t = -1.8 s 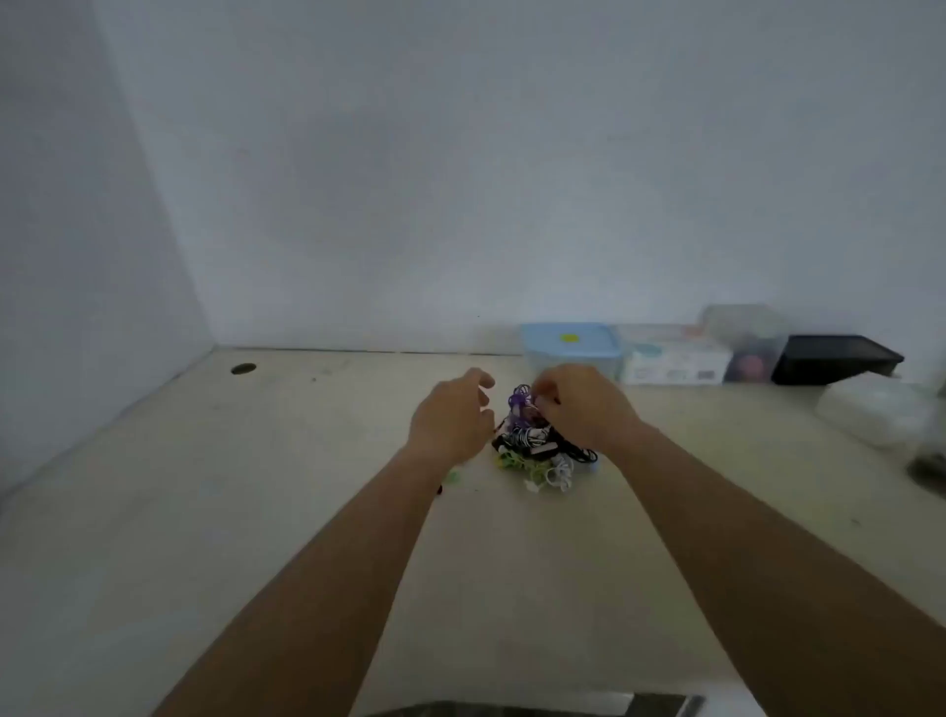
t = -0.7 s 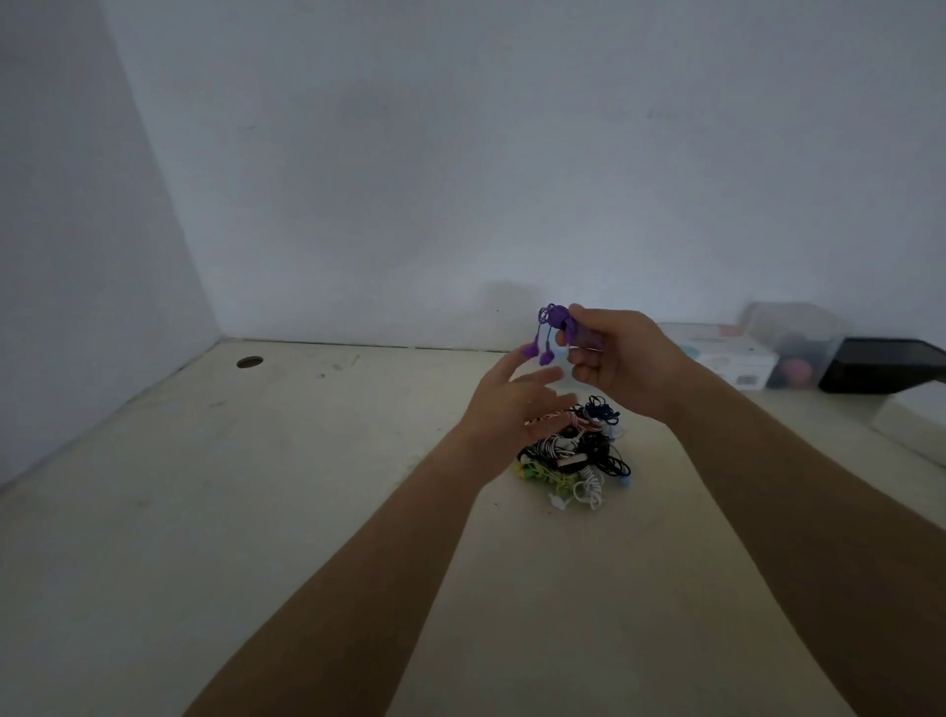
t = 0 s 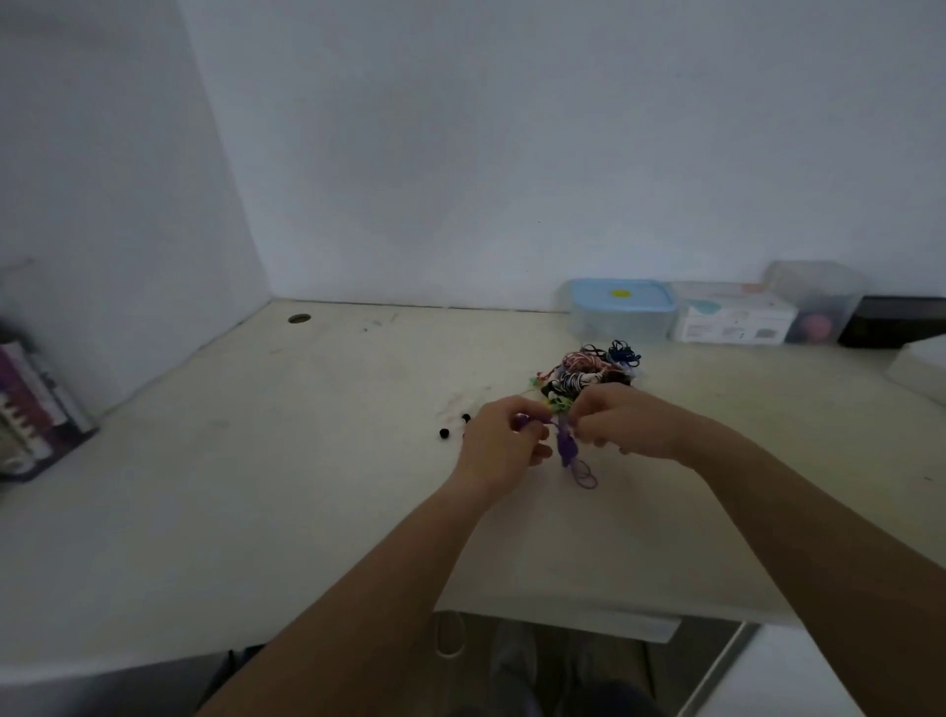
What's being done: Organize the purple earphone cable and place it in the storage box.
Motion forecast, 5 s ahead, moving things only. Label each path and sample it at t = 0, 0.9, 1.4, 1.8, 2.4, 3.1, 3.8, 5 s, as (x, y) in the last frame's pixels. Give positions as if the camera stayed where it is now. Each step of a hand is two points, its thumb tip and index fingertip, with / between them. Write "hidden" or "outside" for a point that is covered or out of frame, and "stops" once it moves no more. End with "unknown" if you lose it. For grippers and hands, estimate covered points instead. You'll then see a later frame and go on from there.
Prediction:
purple earphones: (568, 446) (579, 458) (580, 419) (565, 395) (549, 398) (542, 396) (547, 394) (551, 399)
white silicone ear tip: hidden hidden hidden hidden (497, 353) (508, 335) (515, 343) (516, 352)
left hand: (530, 423)/(551, 420) (562, 443)/(554, 408) (557, 405)/(539, 397) (483, 366)/(485, 363) (498, 349)/(494, 340) (500, 345)/(507, 329) (508, 351)/(513, 335) (512, 357)/(512, 343)
right hand: (581, 432)/(572, 427) (551, 422)/(545, 409) (561, 362)/(551, 357) (534, 338)/(523, 341) (529, 350)/(521, 347) (530, 344)/(522, 339) (532, 343)/(523, 336) (529, 351)/(523, 342)

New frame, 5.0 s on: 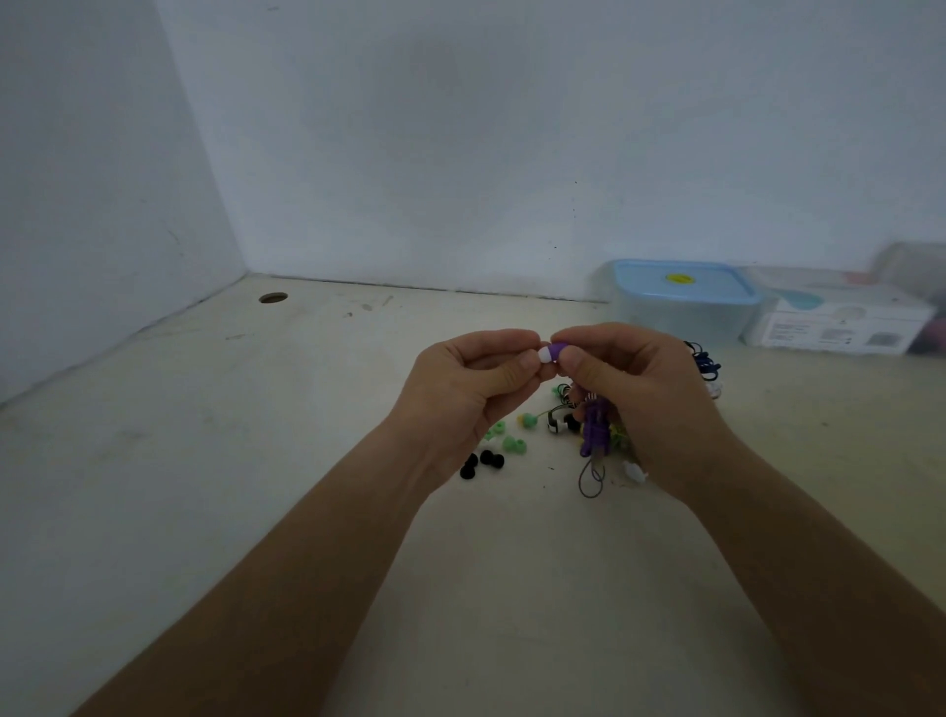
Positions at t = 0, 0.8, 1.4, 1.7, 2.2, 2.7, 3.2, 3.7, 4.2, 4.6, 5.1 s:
left hand: (538, 363)/(539, 341) (537, 361)/(542, 340) (537, 359)/(546, 343) (538, 356)/(543, 333) (536, 359)/(545, 335) (536, 362)/(539, 342) (542, 373)/(547, 356) (541, 368)/(545, 353) (543, 372)/(549, 360) (547, 367)/(547, 355) (544, 363)/(542, 351)

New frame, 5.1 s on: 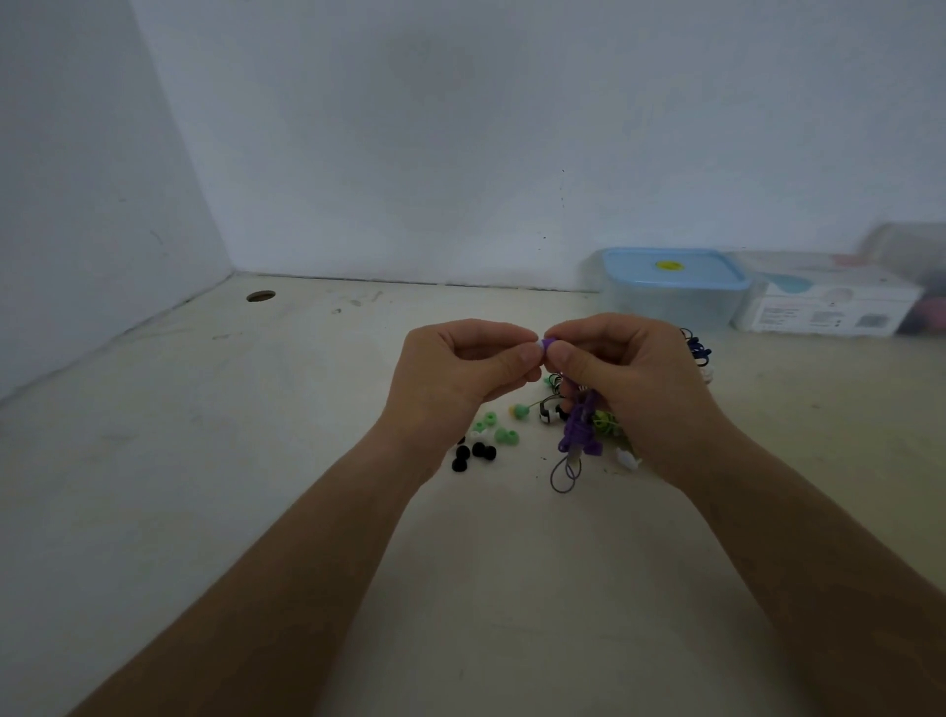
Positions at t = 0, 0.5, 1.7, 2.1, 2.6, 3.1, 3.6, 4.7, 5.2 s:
purple earphones: (578, 427) (578, 437) (560, 420) (562, 400) (605, 366) (590, 408) (580, 449) (565, 455) (555, 455)
white silicone ear tip: (541, 347) (538, 355) (538, 347) (533, 327) hidden hidden hidden hidden hidden
left hand: (533, 352)/(530, 340) (536, 361)/(534, 350) (530, 353)/(546, 335) (526, 335)/(542, 313) (547, 397)/(566, 371) (538, 451)/(572, 437) (472, 387)/(505, 377) (482, 424)/(493, 419) (511, 388)/(509, 368)
right hand: (553, 350)/(546, 337) (552, 359)/(539, 349) (599, 423)/(552, 402) (569, 408)/(562, 405) (610, 314)/(616, 321) (604, 381)/(567, 369) (524, 415)/(540, 409) (528, 412)/(536, 402) (538, 410)/(532, 401)

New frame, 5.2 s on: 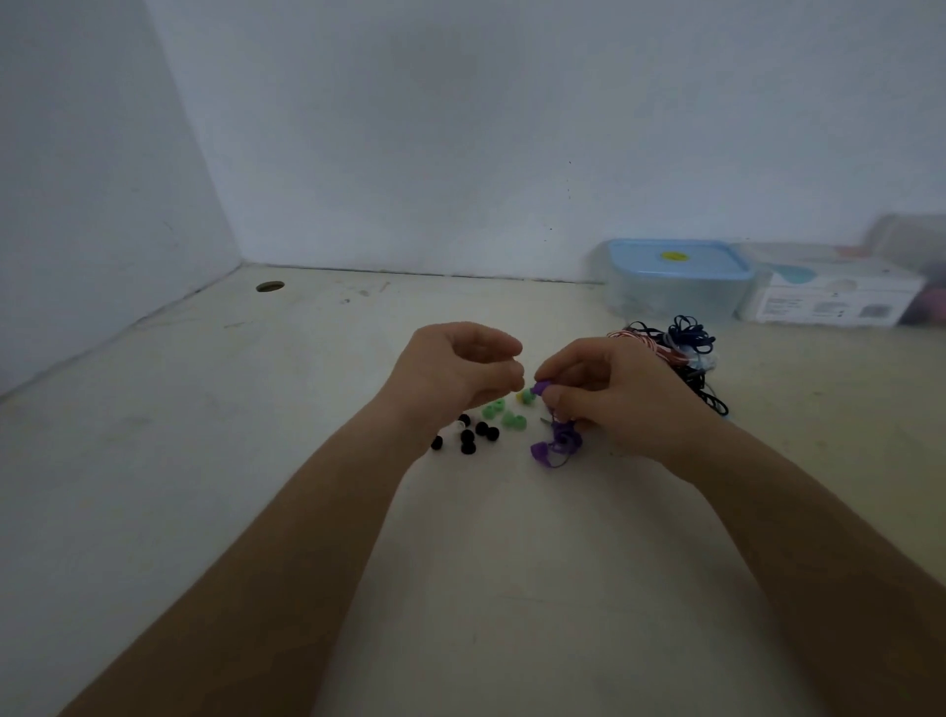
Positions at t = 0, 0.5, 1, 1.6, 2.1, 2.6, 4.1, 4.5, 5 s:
purple earphones: (562, 438) (553, 430) (553, 425) (561, 425) (563, 426) (563, 424) (556, 413) stops
left hand: (519, 372)/(517, 353) (529, 376)/(534, 358) (524, 381)/(534, 360) (529, 381)/(535, 362) (533, 382)/(535, 365) (535, 378)/(537, 361) (535, 363)/(537, 354) (543, 367)/(543, 356) (541, 370)/(543, 359)
right hand: (545, 394)/(540, 385) (546, 386)/(542, 376) (548, 379)/(546, 371) (551, 381)/(544, 369) (552, 381)/(544, 370) (552, 374)/(546, 365) (553, 366)/(552, 355) stops

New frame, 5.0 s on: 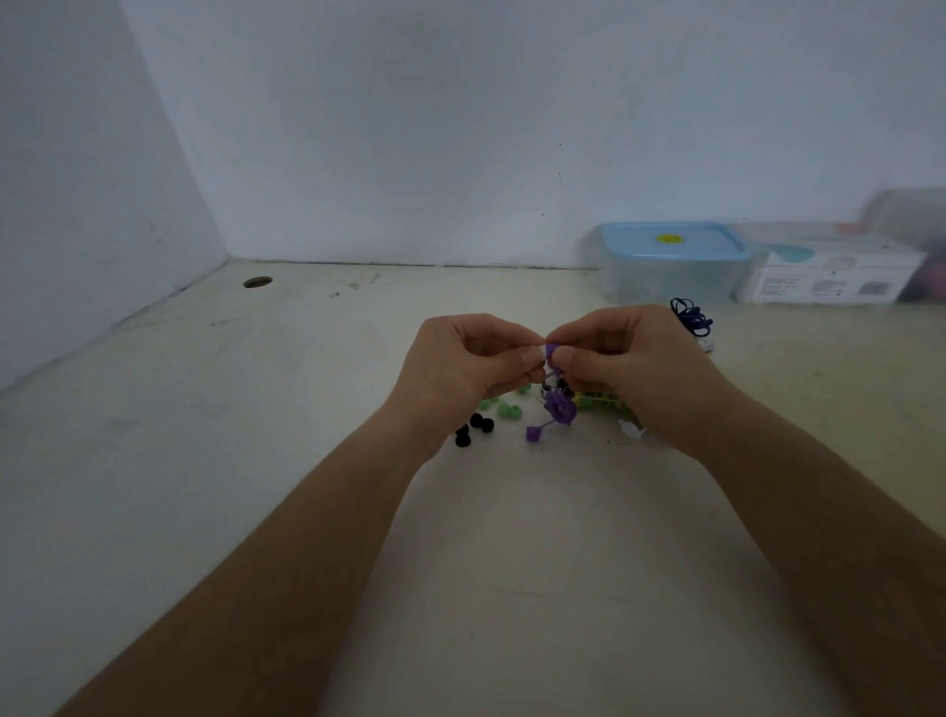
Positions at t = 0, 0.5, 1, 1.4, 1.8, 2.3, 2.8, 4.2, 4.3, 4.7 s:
purple earphones: (559, 405) (557, 403) (561, 397) (553, 407) (559, 371) (563, 293) (586, 274) (586, 314) (585, 314) (597, 305)
light blue box lid: (673, 241) (673, 241) (673, 241) (673, 241) (673, 241) (673, 241) (673, 241) (664, 190) (698, 131) (775, 139)
left hand: (535, 358)/(537, 347) (533, 357)/(539, 345) (538, 351)/(549, 328) (538, 354)/(542, 339) (520, 330)/(539, 327) (549, 303)/(585, 306) (588, 250)/(602, 236) (608, 280)/(607, 270) (605, 279)/(604, 268) (589, 222)/(602, 228)
right hand: (553, 355)/(548, 342) (550, 353)/(540, 340) (555, 348)/(556, 341) (566, 409)/(538, 381) (551, 386)/(538, 372) (551, 301)/(574, 294) (622, 255)/(593, 241) (628, 193)/(666, 222) (694, 122)/(700, 189) (830, 85)/(780, 155)

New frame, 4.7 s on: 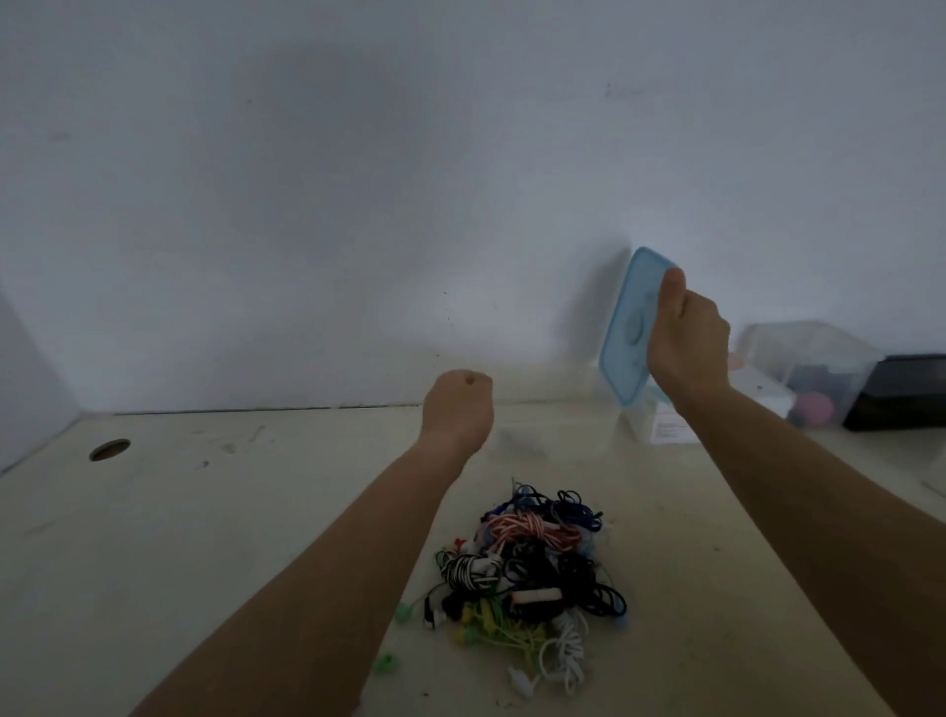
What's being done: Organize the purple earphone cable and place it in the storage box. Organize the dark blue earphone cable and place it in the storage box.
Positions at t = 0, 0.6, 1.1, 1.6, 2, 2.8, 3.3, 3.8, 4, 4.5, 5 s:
purple earphones: (497, 459) (515, 443) (529, 429) stops
dark blue earphones: (551, 507) (551, 507) (551, 507) (565, 517) (548, 470) (524, 445) (580, 661) outside outside outside outside
light blue box lid: (636, 325) (633, 370) (652, 391) stops
left hand: (475, 383)/(488, 392) (497, 369)/(522, 377) (517, 320)/(512, 351) (532, 503)/(530, 491) (512, 538)/(520, 526) (488, 491)/(517, 493) (457, 621)/(473, 588) outside/(502, 693) outside/(458, 690) outside (295, 566)/(319, 555)
right hand: (679, 267)/(648, 320) (684, 324)/(666, 337) (626, 333)/(612, 310) (546, 500)/(555, 478) (585, 429)/(572, 428) (565, 374)/(538, 383) (545, 575)/(544, 590) outside/(470, 688) outside/(466, 708) (471, 622)/(445, 638) (438, 587)/(399, 615)

